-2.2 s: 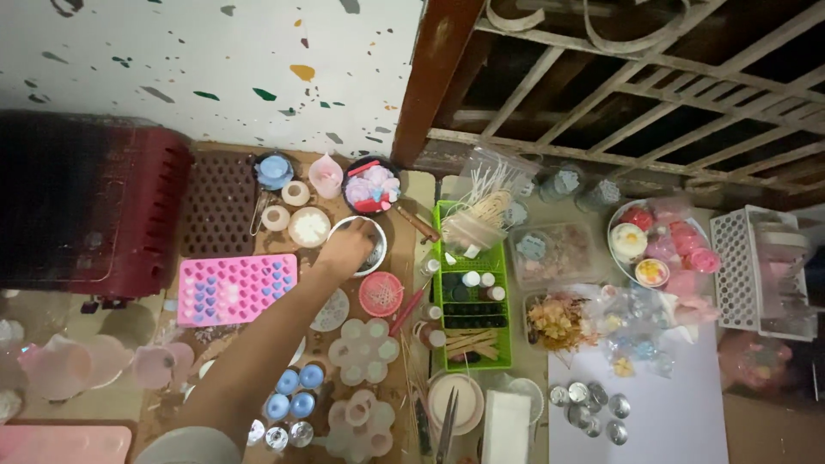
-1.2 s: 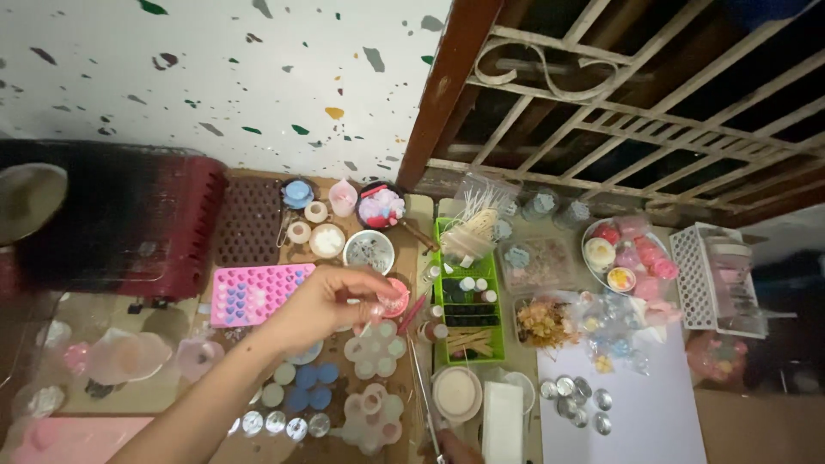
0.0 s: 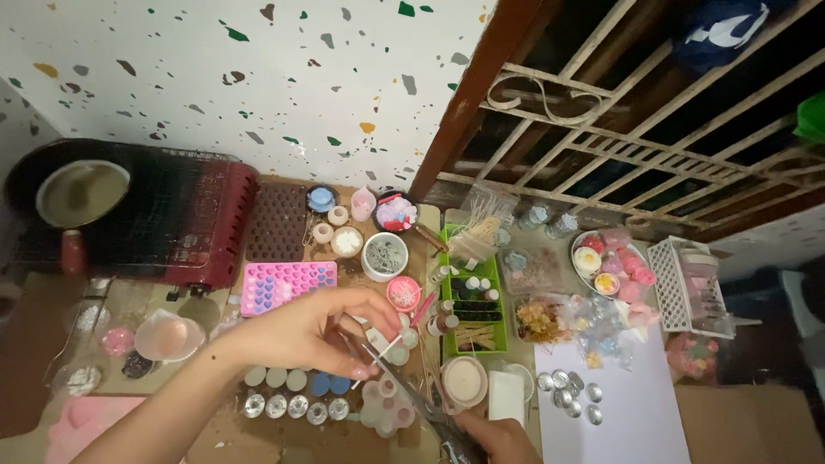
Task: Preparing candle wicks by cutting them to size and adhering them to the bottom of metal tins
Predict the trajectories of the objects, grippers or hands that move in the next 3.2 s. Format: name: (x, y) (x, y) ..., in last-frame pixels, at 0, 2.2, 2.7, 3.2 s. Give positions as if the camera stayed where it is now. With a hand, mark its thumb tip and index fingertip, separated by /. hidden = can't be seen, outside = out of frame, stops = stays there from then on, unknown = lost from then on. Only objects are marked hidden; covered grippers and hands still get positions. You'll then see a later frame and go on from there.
large silver scissors: (425, 410) (411, 453) (427, 441) (438, 433)
short white candle wick: (382, 356) (385, 434) hidden hidden
left hand: (359, 377)/(391, 336) (390, 431)/(418, 419) (397, 342)/(407, 319) (399, 283)/(401, 277)
right hand: (463, 452)/(446, 424) outside unknown

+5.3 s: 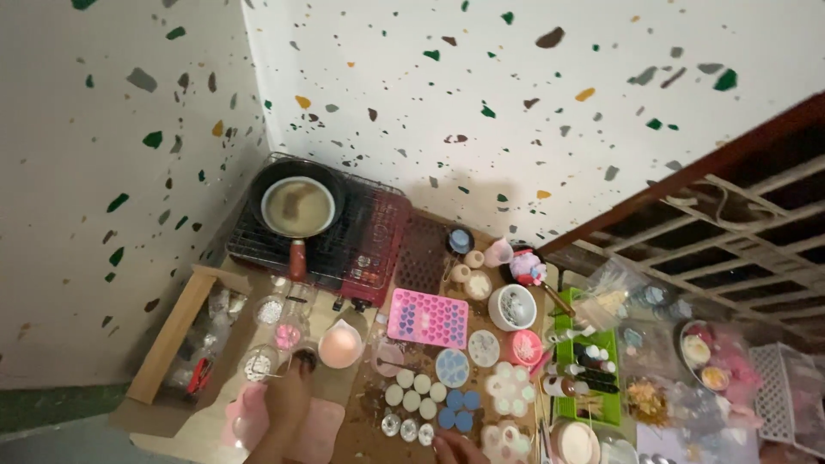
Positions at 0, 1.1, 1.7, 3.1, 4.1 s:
left hand: (306, 367)/(299, 366) outside outside outside outside
right hand: (439, 445)/(439, 438) outside outside outside outside

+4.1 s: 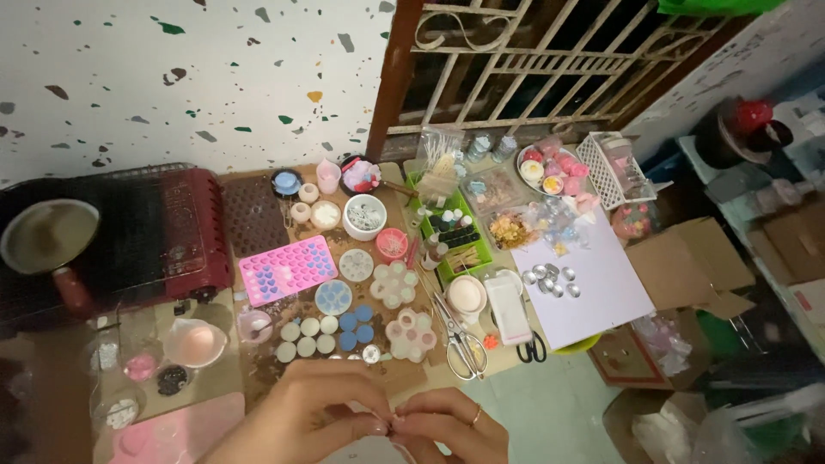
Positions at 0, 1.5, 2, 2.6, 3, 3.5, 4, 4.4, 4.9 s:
large silver scissors: (458, 336) (458, 336) (458, 336) (458, 336) (458, 336) (459, 333) (452, 335) (469, 347) (445, 390)
short white candle wick: (392, 420) (415, 396) (411, 390) (424, 384) (426, 373) (420, 352) (402, 338) (403, 325) (417, 351)
left hand: (376, 430)/(380, 431) (406, 396)/(409, 397) (390, 398)/(394, 387) (399, 392)/(404, 382) (405, 378)/(409, 374) (403, 356)/(413, 352) (387, 343)/(400, 346) (382, 333)/(396, 334) (395, 358)/(403, 346)
right hand: (393, 439)/(399, 431) (417, 406)/(424, 400) (411, 390)/(410, 392) (421, 384)/(424, 384) (425, 374)/(427, 368) (462, 367)/(468, 351) (459, 354)/(467, 341) (467, 371)/(484, 371) (469, 400)/(460, 400)

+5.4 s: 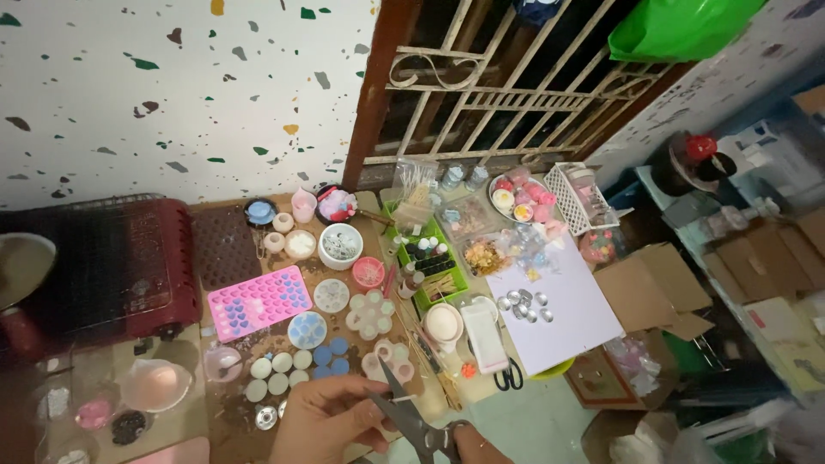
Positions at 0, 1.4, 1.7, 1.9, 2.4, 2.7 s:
short white candle wick: (402, 398) (398, 401) (397, 397) (394, 394) (392, 384) (396, 392)
left hand: (377, 408)/(384, 391) (371, 411)/(392, 403) (362, 415)/(385, 407) (359, 419)/(381, 404) (365, 418)/(384, 405) (371, 425)/(386, 416)

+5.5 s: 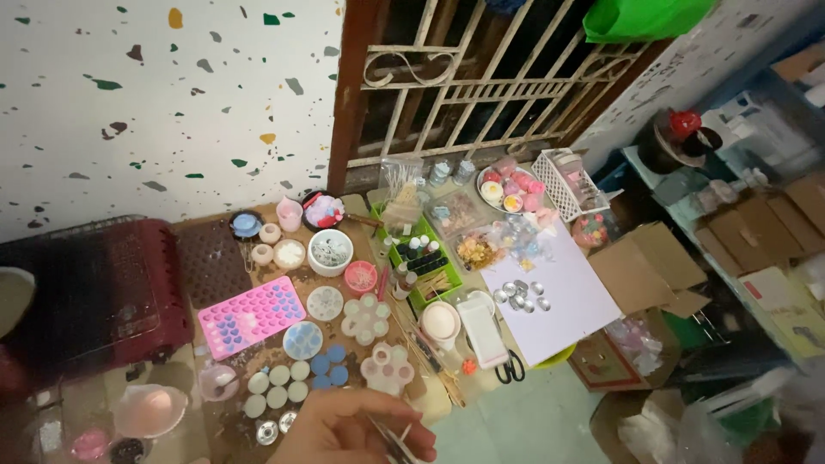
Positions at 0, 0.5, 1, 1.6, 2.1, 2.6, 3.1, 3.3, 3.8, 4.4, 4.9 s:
large silver scissors: hidden hidden hidden (441, 371) (442, 372) (439, 364) (433, 353) stops
short white candle wick: (404, 434) (400, 420) (394, 404) (388, 390) (395, 402) (401, 411) (406, 419) (422, 412) (431, 398) (444, 375) (444, 387)
small metal wick tab: hidden hidden hidden hidden hidden hidden (404, 428) (408, 421) (419, 403) (435, 377) (434, 398)
roll of adhesive dots: (382, 353) (382, 353) (382, 353) (382, 353) (382, 353) (382, 353) (382, 353) (382, 353) (390, 353) (417, 370) (384, 411)
left hand: outside/(407, 418) (384, 455)/(401, 430) (336, 382)/(342, 367) (376, 402)/(384, 370) (350, 372)/(355, 361) (352, 420)/(341, 400) (405, 424)/(397, 398) (419, 412)/(418, 396) (398, 365)/(382, 337) (414, 399)/(429, 352) (396, 449)/(408, 390)

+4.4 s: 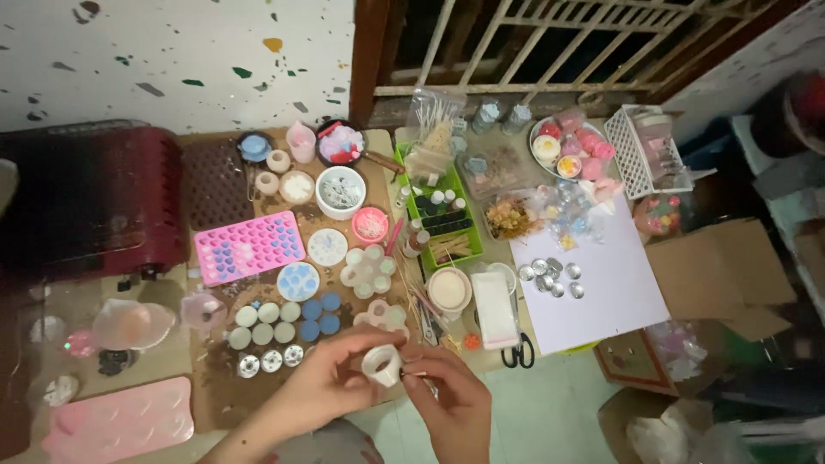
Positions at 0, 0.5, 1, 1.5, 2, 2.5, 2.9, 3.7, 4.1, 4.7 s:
short white candle wick: (414, 374) (407, 393) (378, 401) (364, 402) (346, 401) (356, 397) (361, 402) (358, 424) hidden hidden
small metal wick tab: (402, 374) (392, 403) (358, 405) (347, 394) (334, 395) (339, 398) (344, 405) (341, 418) hidden hidden
roll of adhesive dots: (380, 365) (313, 423) (291, 435) (303, 423) (309, 409) (303, 417) (301, 422) (303, 438) outside outside
left hand: (372, 394)/(402, 344) outside/(352, 399) outside/(332, 402) (317, 463)/(336, 384) (330, 436)/(319, 349) (321, 442)/(329, 361) (316, 450)/(324, 345) outside/(325, 344) outside/(333, 359) outside/(343, 378)
right hand: (405, 387)/(405, 374) (404, 401)/(394, 390) (365, 413)/(361, 406) (347, 408)/(351, 398) (334, 410)/(338, 401) (344, 411)/(347, 404) (350, 418)/(353, 410) (342, 439)/(348, 422) (347, 457)/(351, 444) (389, 451)/(380, 436)

